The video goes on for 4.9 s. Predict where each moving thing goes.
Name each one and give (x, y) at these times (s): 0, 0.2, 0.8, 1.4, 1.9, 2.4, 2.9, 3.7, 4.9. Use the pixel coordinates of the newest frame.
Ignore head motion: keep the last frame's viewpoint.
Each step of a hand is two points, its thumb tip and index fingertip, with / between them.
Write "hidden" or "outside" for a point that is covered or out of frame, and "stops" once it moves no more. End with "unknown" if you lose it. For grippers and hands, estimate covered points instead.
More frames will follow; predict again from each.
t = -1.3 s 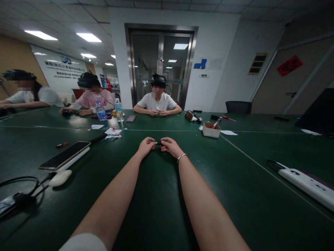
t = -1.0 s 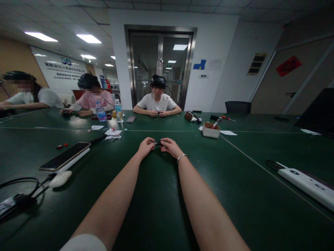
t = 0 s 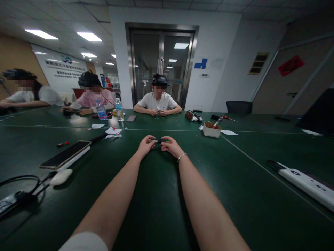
left hand: (157, 141)/(155, 140) (157, 142)/(156, 141) (157, 141)/(156, 141) (156, 140)/(155, 141) (156, 141)/(156, 142) (156, 140)/(155, 144) (155, 139)/(154, 146) (155, 139)/(153, 148) (156, 139)/(156, 141)

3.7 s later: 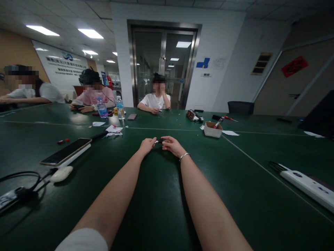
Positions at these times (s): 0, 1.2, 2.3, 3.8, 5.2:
left hand: (156, 138)/(154, 146) (157, 138)/(157, 139) stops

